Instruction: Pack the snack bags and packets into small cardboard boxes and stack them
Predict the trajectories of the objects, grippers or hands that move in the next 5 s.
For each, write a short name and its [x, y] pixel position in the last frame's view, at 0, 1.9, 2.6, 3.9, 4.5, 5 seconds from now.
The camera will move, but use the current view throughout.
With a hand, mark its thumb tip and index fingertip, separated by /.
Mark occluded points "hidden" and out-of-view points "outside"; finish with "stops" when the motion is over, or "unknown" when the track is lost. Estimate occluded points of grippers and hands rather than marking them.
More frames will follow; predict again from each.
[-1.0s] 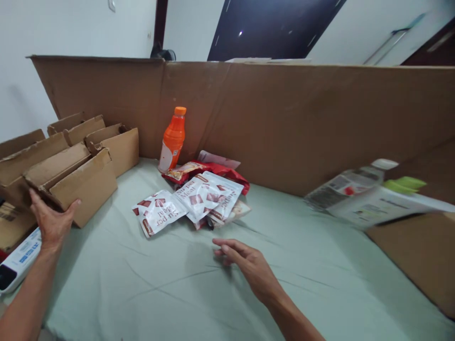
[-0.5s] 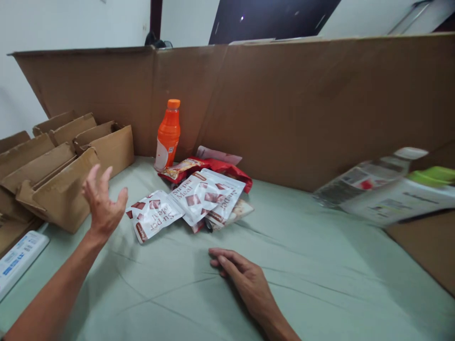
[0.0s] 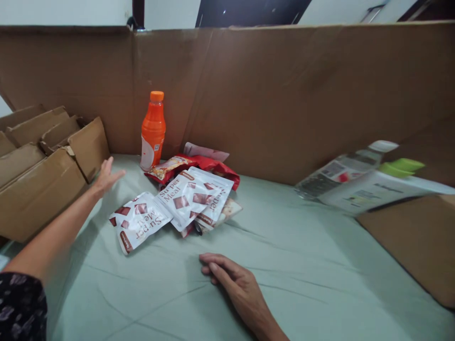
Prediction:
small cardboard box with torn flaps: hidden hidden outside outside [92, 171] [109, 163]
red and clear snack bag: hidden hidden outside [289, 138] [230, 164] [230, 164]
brown cardboard box with long flaps: [416, 242] [416, 242] [416, 242] [416, 242] [416, 242] outside
left hand: [126, 172]/[122, 165] [164, 256]/[157, 230] outside/[156, 285] outside/[147, 284] [94, 194]/[34, 180] [131, 221]/[105, 197]

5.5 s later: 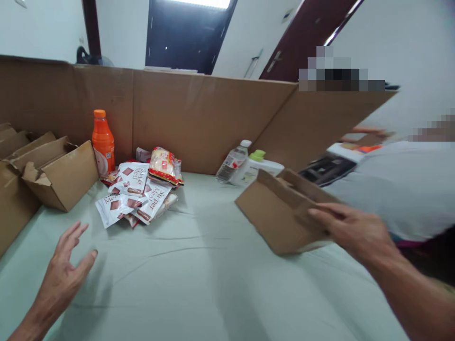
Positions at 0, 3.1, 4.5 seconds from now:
brown cardboard box with long flaps: [288, 212] outside hidden
purple tissue pack: hidden outside [186, 292]
left hand: [93, 247]/[87, 226] outside/[97, 277] unknown
right hand: [304, 209]/[310, 218] outside/[189, 316] [194, 281]/[176, 242]

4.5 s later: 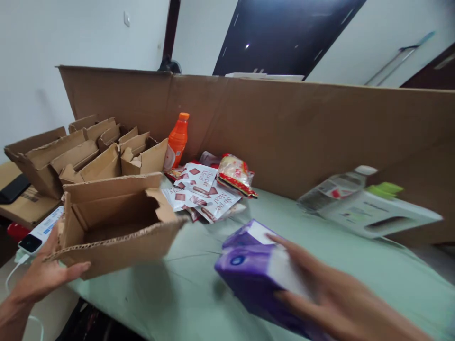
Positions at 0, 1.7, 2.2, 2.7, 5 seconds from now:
brown cardboard box with long flaps: hidden [117, 194] [112, 184] stops
purple tissue pack: [267, 282] [227, 255] [227, 255] [243, 266] [254, 228]
right hand: [276, 278]/[259, 237] [136, 194]/[133, 188] [205, 193]/[202, 191] [262, 292]/[264, 243] [266, 252]/[271, 221]

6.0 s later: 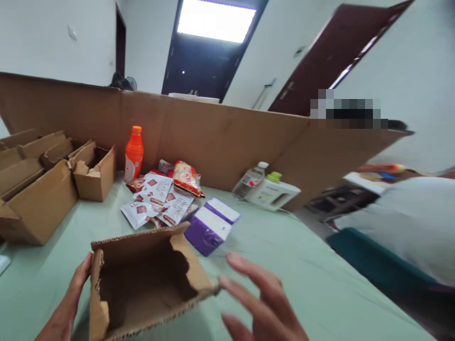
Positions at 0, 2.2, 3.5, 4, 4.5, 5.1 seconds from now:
brown cardboard box with long flaps: [146, 282] [144, 301] [163, 295] [162, 288] [173, 286] [175, 287]
purple tissue pack: [223, 211] [223, 211] [219, 215] [304, 261] [235, 304] [198, 277]
purple tissue pack: [207, 231] [218, 290] [148, 285] stops
left hand: [97, 327]/[83, 263] [118, 337]/[111, 252] [114, 310]/[111, 251] [118, 310]/[112, 248] [123, 321]/[115, 249] [124, 317]/[117, 248]

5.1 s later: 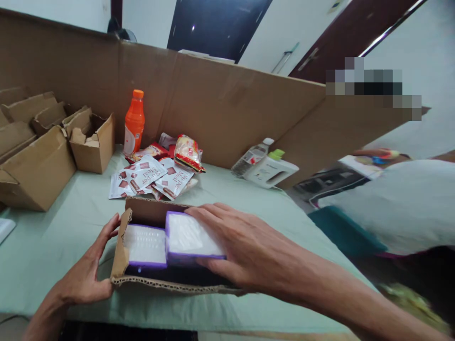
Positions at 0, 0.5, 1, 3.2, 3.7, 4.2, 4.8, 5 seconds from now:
brown cardboard box with long flaps: [171, 248] [184, 241] [216, 236] hidden hidden hidden hidden hidden
purple tissue pack: [195, 239] [188, 249] [191, 252] hidden hidden hidden hidden hidden
left hand: [125, 272]/[117, 215] [123, 280]/[115, 215] [130, 274]/[135, 235] [157, 263]/[166, 244] unknown
right hand: [204, 255]/[188, 228] [200, 255]/[204, 255] [232, 321]/[212, 264] unknown

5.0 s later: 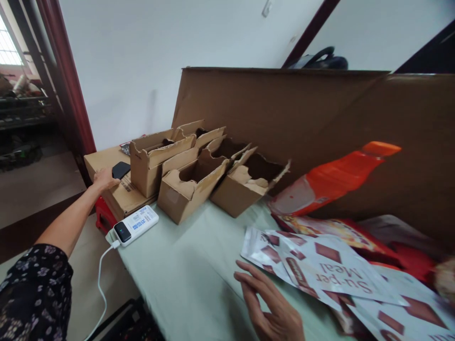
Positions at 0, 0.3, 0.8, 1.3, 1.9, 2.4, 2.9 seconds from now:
black smartphone: [120, 170] [113, 178] [171, 211] [229, 264] [235, 285] [227, 292] [217, 289]
left hand: [120, 173]/[115, 170] [109, 181]/[106, 180] [168, 243]/[152, 200] [213, 255]/[211, 240] [226, 268]/[217, 264] [227, 278]/[219, 279] [212, 270]/[207, 273]
right hand: [242, 284]/[233, 277] [227, 276]/[217, 272] [199, 261]/[198, 233] [261, 287]/[254, 253] [279, 313]/[254, 279] [278, 330]/[246, 289] [270, 336]/[234, 287]

